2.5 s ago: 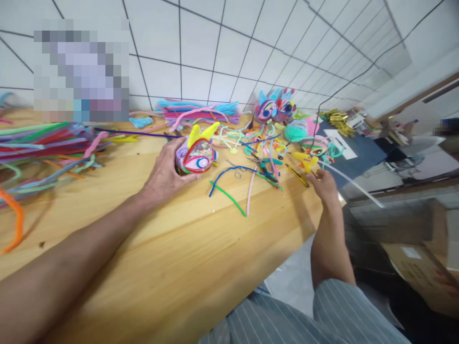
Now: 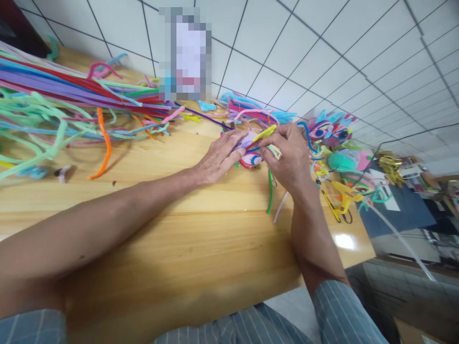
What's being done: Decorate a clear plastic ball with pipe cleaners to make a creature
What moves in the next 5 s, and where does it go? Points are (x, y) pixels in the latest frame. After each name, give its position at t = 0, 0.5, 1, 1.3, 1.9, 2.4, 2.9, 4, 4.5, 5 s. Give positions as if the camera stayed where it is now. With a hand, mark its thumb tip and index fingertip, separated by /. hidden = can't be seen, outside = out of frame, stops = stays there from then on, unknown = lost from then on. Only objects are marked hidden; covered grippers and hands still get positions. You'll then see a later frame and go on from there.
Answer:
right hand: (263, 145)/(257, 148) (262, 146)/(258, 145) (263, 146)/(260, 148) (263, 146)/(260, 147) (259, 148)/(256, 150) (252, 150)/(255, 146) (252, 151)/(255, 147) (255, 148)/(256, 148) (251, 150)/(255, 146) (251, 150)/(255, 146)

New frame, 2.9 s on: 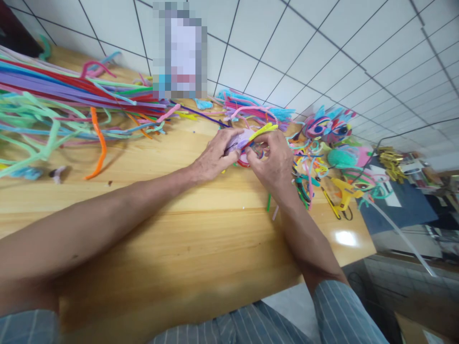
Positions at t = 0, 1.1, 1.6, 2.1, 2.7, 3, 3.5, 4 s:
right hand: (250, 148)/(253, 144) (253, 145)/(254, 146) (249, 148)/(252, 144) (248, 147)/(252, 144) (250, 146)/(253, 144) (248, 145)/(253, 144) (258, 142)/(252, 145) (254, 143)/(254, 145)

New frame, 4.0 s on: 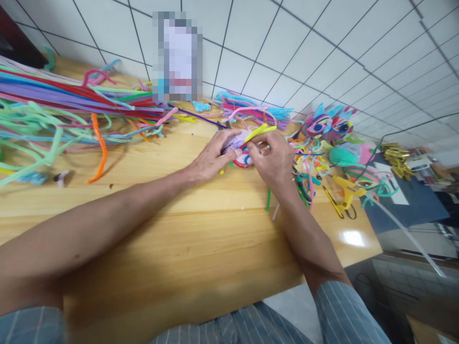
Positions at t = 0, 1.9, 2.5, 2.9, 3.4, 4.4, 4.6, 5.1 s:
left hand: (241, 153)/(242, 134) (244, 138)/(242, 129) (253, 143)/(239, 143) (243, 145)/(238, 135) (241, 148)/(241, 136) (235, 156)/(245, 137) (235, 155)/(246, 137) (247, 153)/(249, 143)

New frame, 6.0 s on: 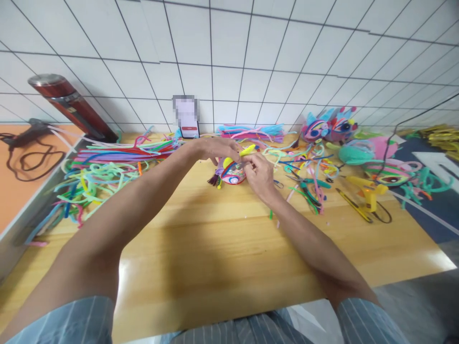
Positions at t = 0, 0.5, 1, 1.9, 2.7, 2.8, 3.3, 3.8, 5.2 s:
dark blue pipe cleaner: (230, 167) (236, 163) (242, 159) hidden hidden hidden hidden hidden hidden
left hand: (242, 164)/(241, 159) (240, 163)/(247, 156) (231, 166)/(235, 150) (231, 177)/(238, 159) (230, 177)/(238, 160) (230, 177)/(238, 160) (232, 175)/(238, 159) (230, 169)/(238, 160) (236, 168)/(231, 161)
right hand: (247, 164)/(240, 164) (245, 163)/(239, 157) (248, 156)/(244, 153) (244, 161)/(243, 162) (241, 159)/(243, 161) (242, 160)/(242, 163) (238, 165)/(240, 162) (238, 164)/(241, 162) (240, 165)/(239, 166)

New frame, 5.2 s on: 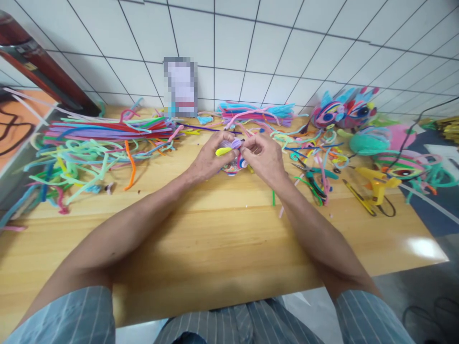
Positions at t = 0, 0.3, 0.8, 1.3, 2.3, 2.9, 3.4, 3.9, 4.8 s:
dark blue pipe cleaner: hidden (255, 146) (252, 148) (258, 169) (247, 146) (247, 145) (258, 151) stops
right hand: (243, 149)/(242, 151) (247, 146)/(245, 143) (246, 149)/(243, 149) (244, 148)/(242, 150) (242, 145)/(239, 146) (242, 144)/(240, 143) (325, 177)/(327, 177) (330, 183)/(327, 183) (317, 176)/(315, 182)

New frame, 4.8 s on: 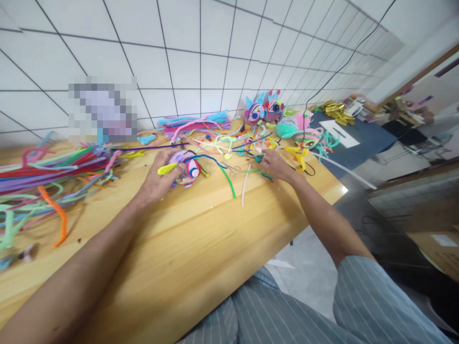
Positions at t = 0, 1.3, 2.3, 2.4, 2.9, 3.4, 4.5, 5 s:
dark blue pipe cleaner: (209, 158) (210, 161) (210, 166) (211, 167) (211, 169) (214, 173) (222, 174) (222, 174)
green-handled pliers: (261, 162) (280, 212) (237, 259) (235, 259) (246, 225) (227, 190) (209, 185) (209, 184)
left hand: (183, 165)/(183, 153) (187, 173)/(183, 156) (191, 183)/(177, 161) (192, 184)/(178, 161) (195, 188)/(175, 162) (196, 192)/(180, 165) (202, 196)/(181, 168) unknown
right hand: (262, 163)/(262, 168) (301, 219)/(277, 203) (269, 281)/(228, 270) (268, 286)/(227, 280) (246, 252)/(229, 222) (230, 199)/(223, 178) (216, 195)/(211, 176) (217, 195)/(211, 177)

